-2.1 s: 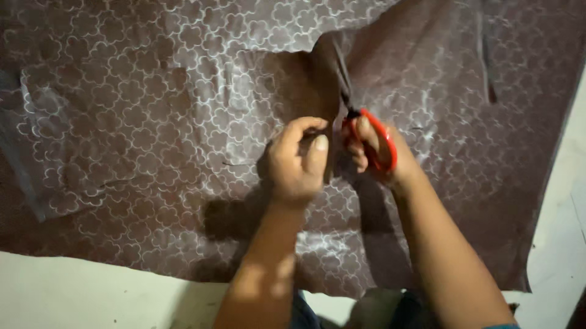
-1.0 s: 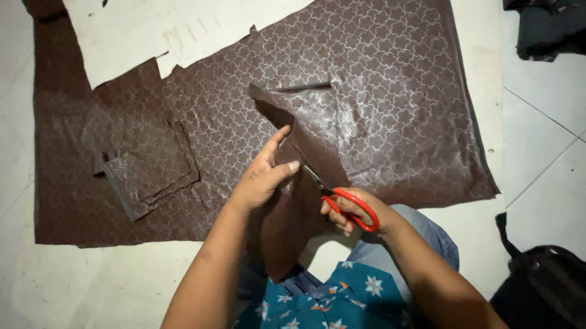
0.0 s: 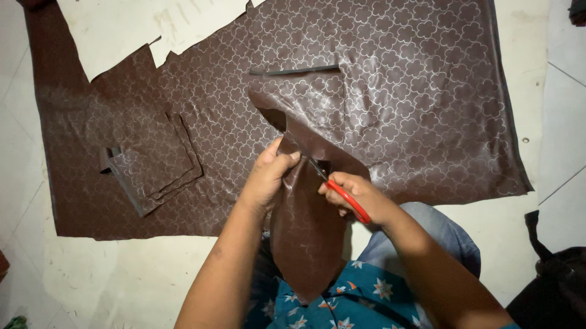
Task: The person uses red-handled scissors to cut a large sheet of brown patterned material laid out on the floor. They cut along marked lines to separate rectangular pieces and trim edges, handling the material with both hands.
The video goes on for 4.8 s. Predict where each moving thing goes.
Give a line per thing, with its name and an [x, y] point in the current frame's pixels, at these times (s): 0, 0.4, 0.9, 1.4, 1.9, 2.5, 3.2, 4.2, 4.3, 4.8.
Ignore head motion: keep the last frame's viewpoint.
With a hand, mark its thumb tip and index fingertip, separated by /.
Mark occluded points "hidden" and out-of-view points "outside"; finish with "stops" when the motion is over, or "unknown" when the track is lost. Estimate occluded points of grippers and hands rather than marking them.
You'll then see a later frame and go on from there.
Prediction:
red-handled scissors: [335, 187] [334, 183] [329, 189] [332, 191] [334, 192] [330, 182] [272, 146] [299, 131] [302, 124] [306, 124]
brown patterned piece with dark edge: [309, 117] [307, 114] [309, 118] [310, 117] [311, 118] [310, 114] [281, 81] [265, 115] [265, 115] [269, 83]
brown patterned rectangular piece: [307, 228] [309, 208] [300, 203] [303, 205] [306, 214] [297, 214] [246, 189] [140, 143] [150, 162] [150, 162]
left hand: [296, 156]/[302, 137] [293, 155]/[280, 120] [298, 170]/[293, 124] [298, 172]/[297, 126] [294, 177]/[300, 133] [282, 173]/[291, 131] [219, 141]/[229, 108] [134, 171]/[133, 171] [180, 168]/[185, 170] [217, 120]/[203, 120]
right hand: [327, 195]/[323, 193] [330, 189]/[325, 195] [327, 197]/[319, 200] [335, 194]/[325, 205] [336, 196]/[333, 207] [337, 184]/[330, 201] [274, 142]/[280, 165] [288, 140]/[303, 144] [296, 139]/[315, 130] [302, 137]/[321, 127]

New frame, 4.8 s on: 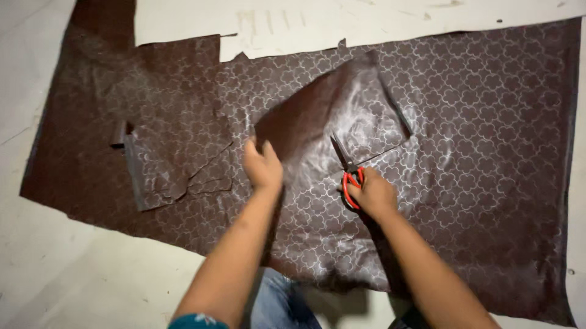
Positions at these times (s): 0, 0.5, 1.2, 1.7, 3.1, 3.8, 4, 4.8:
red-handled scissors: [350, 173] [389, 120] [395, 151] [391, 142] [397, 243] [389, 217] [387, 239] [386, 294]
brown patterned piece with dark edge: [334, 123] [334, 133] [337, 148] [335, 142] [357, 99] [380, 102] [355, 109] [334, 160]
left hand: [267, 139]/[251, 133] [264, 110]/[247, 103] [278, 170]/[252, 167] [273, 164]/[250, 161] [342, 109]/[345, 123] [362, 121]/[368, 108] [352, 134]/[368, 129] [348, 216]/[387, 240]
right hand: [343, 185]/[363, 181] [388, 129]/[399, 113] [392, 158]/[404, 140] [384, 151]/[398, 130] [390, 247]/[388, 245] [384, 226]/[372, 214] [380, 252]/[366, 233] [392, 305]/[349, 282]

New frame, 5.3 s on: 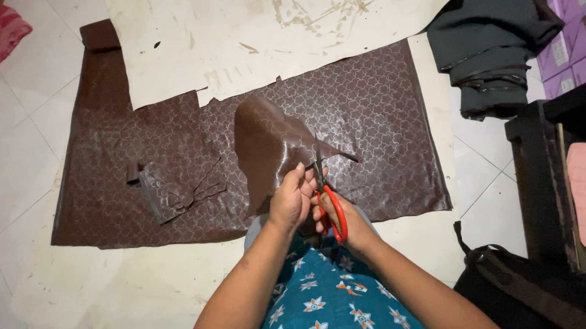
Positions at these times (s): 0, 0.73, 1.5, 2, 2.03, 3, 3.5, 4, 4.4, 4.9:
red-handled scissors: [327, 196] [328, 197] [325, 203] [321, 202] [320, 202] [313, 204] [315, 202] [318, 203] [319, 204] [318, 187]
brown patterned piece with dark edge: [277, 142] [279, 143] [280, 138] [272, 144] [272, 144] [260, 151] [261, 148] [267, 148] stops
left hand: [298, 166]/[320, 169] [297, 168]/[314, 165] [274, 160]/[288, 150] [284, 165]/[289, 153] [285, 165]/[290, 154] [276, 168]/[284, 153] [283, 173]/[299, 163] [283, 175]/[290, 160] [283, 174]/[289, 160] [278, 165]/[289, 159]
right hand: [325, 195]/[311, 201] [327, 198]/[315, 207] [321, 211]/[317, 220] [318, 207]/[310, 215] [318, 206]/[309, 215] [316, 198]/[298, 213] [318, 195]/[296, 211] [320, 199]/[301, 215] [318, 200]/[304, 216] [314, 192]/[310, 205]

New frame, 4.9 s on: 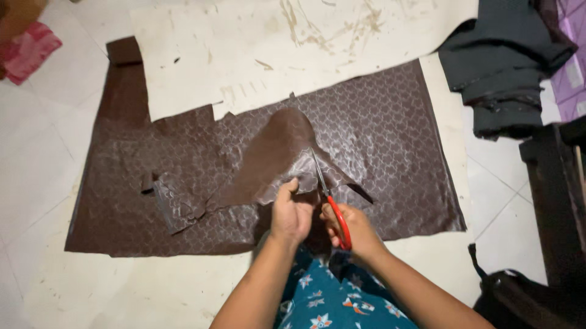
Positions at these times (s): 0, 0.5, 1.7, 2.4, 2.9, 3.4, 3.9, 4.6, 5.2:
red-handled scissors: [331, 203] [349, 192] [354, 218] [354, 221] [355, 223] [354, 223] [353, 221] [353, 221] [352, 216]
brown patterned piece with dark edge: [282, 160] [305, 123] [297, 176] [297, 181] [295, 182] [292, 183] [293, 182] [302, 190] [301, 193]
left hand: [293, 180]/[303, 175] [277, 131]/[258, 123] [279, 140]/[282, 129] [282, 145]/[287, 133] [282, 145]/[288, 132] [281, 146]/[286, 134] [279, 147]/[283, 134] [290, 178]/[298, 160] [286, 180]/[293, 161]
right hand: [327, 208]/[323, 220] [342, 205]/[352, 200] [358, 220]/[339, 229] [352, 225]/[346, 233] [355, 222]/[344, 234] [358, 220]/[343, 236] [353, 224]/[346, 234] [363, 223]/[337, 235] [348, 219]/[343, 227]

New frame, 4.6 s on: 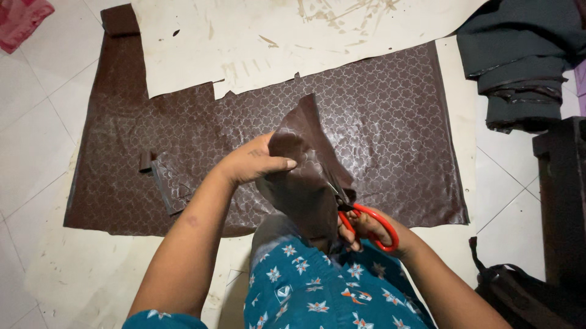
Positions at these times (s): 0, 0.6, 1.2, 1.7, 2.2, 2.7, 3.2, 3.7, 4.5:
red-handled scissors: [357, 213] [355, 206] [329, 188] [317, 187] [315, 191] [319, 194] [321, 197] stops
brown patterned piece with dark edge: [305, 178] [304, 181] [276, 162] [268, 167] [267, 169] [269, 181] [268, 188] [266, 180] [270, 187]
left hand: [293, 166]/[302, 146] [289, 168]/[296, 147] [261, 155]/[263, 137] [253, 163]/[256, 146] [251, 166]/[253, 148] [252, 169]/[256, 152] [255, 173]/[262, 154] [258, 161]/[260, 138] [262, 164]/[261, 146]
right hand: [368, 217]/[339, 226] [351, 210]/[345, 217] [324, 186]/[315, 200] [310, 193]/[310, 199] [312, 195]/[307, 207] [317, 198]/[317, 210] [322, 207]/[319, 214] [324, 209]/[322, 215] [324, 200]/[313, 214]

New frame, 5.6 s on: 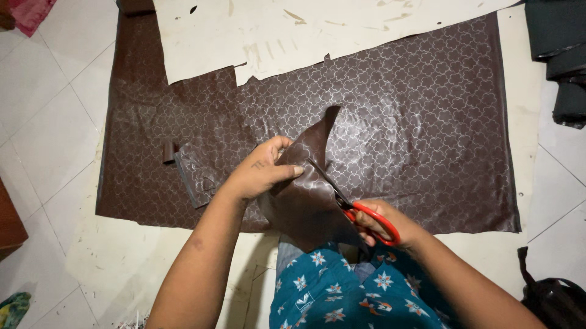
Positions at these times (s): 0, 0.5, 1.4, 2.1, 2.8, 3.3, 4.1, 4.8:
brown patterned piece with dark edge: [304, 195] [308, 197] [313, 196] [322, 205] [323, 205] [326, 213] [312, 211] [326, 214]
left hand: [299, 170]/[300, 150] [304, 172]/[303, 152] [305, 169]/[305, 151] [312, 161]/[316, 167] [312, 163]/[317, 163] [319, 164]/[323, 171] [319, 168]/[317, 179] [322, 168]/[326, 173]
right hand: [356, 215]/[354, 222] [356, 217]/[354, 223] [351, 216]/[357, 228] [343, 208]/[348, 219] [346, 210]/[351, 225] [347, 202]/[350, 215] [356, 202]/[346, 213] [356, 204]/[350, 215]

